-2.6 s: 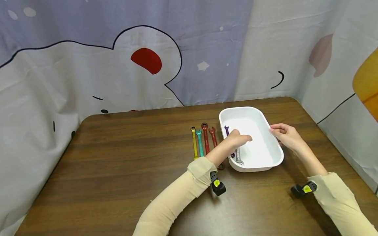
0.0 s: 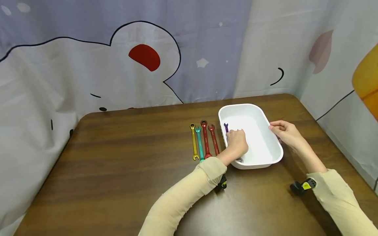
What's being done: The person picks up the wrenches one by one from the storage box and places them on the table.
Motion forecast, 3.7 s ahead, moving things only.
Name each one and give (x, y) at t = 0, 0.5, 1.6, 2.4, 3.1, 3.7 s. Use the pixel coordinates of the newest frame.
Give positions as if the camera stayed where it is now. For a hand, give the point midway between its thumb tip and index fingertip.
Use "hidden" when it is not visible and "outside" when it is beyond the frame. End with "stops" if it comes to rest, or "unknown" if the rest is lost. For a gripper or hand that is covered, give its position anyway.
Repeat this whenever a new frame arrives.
silver open-end wrench: (239, 146) (242, 146) (247, 146) (252, 139) (251, 134) (245, 133)
left hand: (240, 140) (241, 140) (243, 144) (250, 130) (248, 124) (243, 123)

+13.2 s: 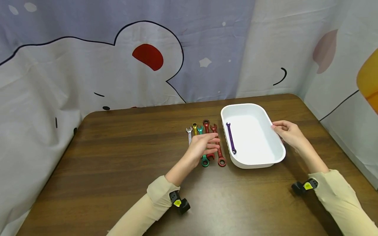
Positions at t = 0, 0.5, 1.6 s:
left hand: (214, 134) (224, 130) (232, 129)

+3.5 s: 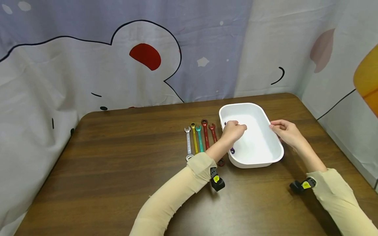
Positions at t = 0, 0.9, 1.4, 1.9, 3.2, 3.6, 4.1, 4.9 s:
purple wrench: (229, 138) (229, 138) (230, 138) (230, 138) (236, 138) (237, 138) (238, 138) (241, 138)
left hand: (238, 124) (240, 129) (236, 127) (236, 128) (237, 130) (235, 134) (238, 137) (240, 137)

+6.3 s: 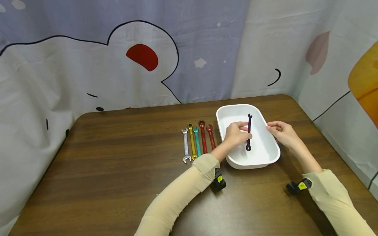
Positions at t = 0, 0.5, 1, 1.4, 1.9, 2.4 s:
purple wrench: (249, 132) (251, 130) (247, 125) (247, 126) (244, 127) (237, 131)
left hand: (247, 129) (249, 128) (246, 123) (246, 124) (243, 125) (236, 129)

